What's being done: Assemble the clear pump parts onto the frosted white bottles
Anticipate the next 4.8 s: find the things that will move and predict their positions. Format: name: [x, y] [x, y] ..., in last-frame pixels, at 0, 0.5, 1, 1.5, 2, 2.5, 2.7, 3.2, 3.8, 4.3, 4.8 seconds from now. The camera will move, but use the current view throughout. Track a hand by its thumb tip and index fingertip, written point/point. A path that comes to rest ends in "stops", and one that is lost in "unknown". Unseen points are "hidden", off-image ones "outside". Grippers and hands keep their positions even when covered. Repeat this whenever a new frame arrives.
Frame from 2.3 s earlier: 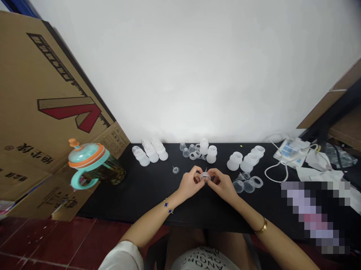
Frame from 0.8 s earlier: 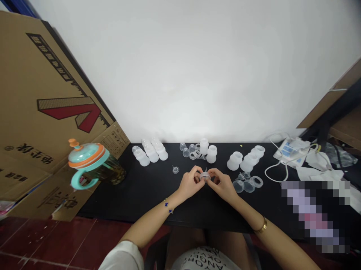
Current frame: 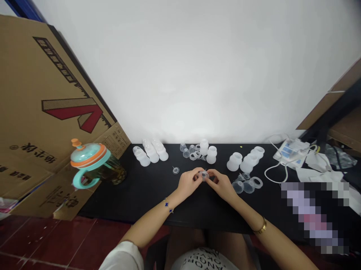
right hand: [206, 178]/[206, 174] [206, 176]/[204, 176] [206, 177]/[204, 177] [206, 178]/[205, 179] [206, 178]/[206, 181] [207, 178]/[207, 182] [207, 178]/[207, 182] [206, 178]/[208, 183] [206, 178]/[209, 183] [206, 178]/[205, 179] [207, 176]/[203, 173]

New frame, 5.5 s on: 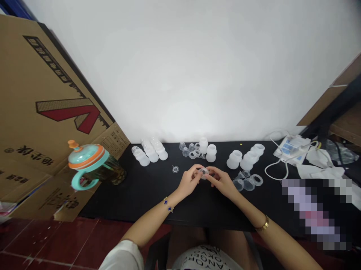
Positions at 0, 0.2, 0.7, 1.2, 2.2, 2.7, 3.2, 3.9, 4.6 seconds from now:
right hand: [206, 175]/[204, 170] [208, 172]/[205, 168] [206, 174]/[204, 180] [206, 175]/[207, 176] [206, 176]/[207, 177] [206, 176]/[207, 178] stops

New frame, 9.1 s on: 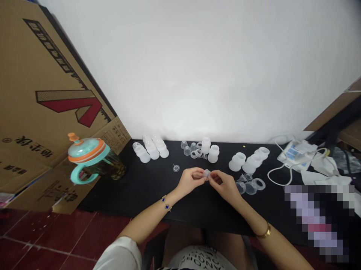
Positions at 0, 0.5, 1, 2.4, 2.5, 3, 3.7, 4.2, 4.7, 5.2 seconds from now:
clear nipple with frosted collar ring: [206, 174] [207, 175] [207, 175] [206, 170] [207, 170] [208, 177] [207, 181] stops
left hand: [209, 179]/[207, 175] [209, 180]/[207, 174] [209, 181]/[207, 175] [202, 175]/[211, 175] [202, 175]/[211, 176] [206, 176]/[207, 171] [207, 179]/[207, 179] [207, 180]/[206, 181] stops
right hand: [210, 178]/[210, 179] [210, 178]/[210, 179] [211, 178]/[209, 180] [210, 174]/[208, 171] [211, 174]/[209, 171] [210, 175]/[208, 175] [208, 179]/[206, 179] stops

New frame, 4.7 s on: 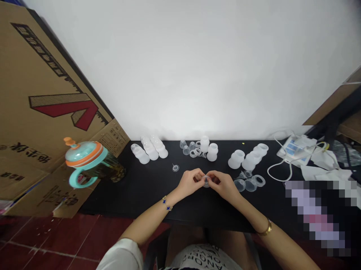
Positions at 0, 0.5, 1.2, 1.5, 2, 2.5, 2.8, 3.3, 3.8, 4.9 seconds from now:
clear nipple with frosted collar ring: [206, 181] [206, 181] [206, 182] [206, 182] [206, 181] [206, 181] [203, 173] [205, 179] stops
left hand: [206, 179]/[205, 180] [206, 179]/[205, 181] [206, 180]/[205, 182] [206, 180]/[204, 182] [206, 181]/[205, 182] [205, 178]/[203, 179] [204, 171]/[201, 168] [206, 175]/[206, 174] stops
right hand: [208, 179]/[206, 181] [207, 179]/[205, 180] [207, 180]/[206, 181] [207, 180]/[206, 180] [208, 180]/[206, 180] [207, 178]/[206, 177] [206, 176]/[205, 170] [207, 177]/[205, 176] stops

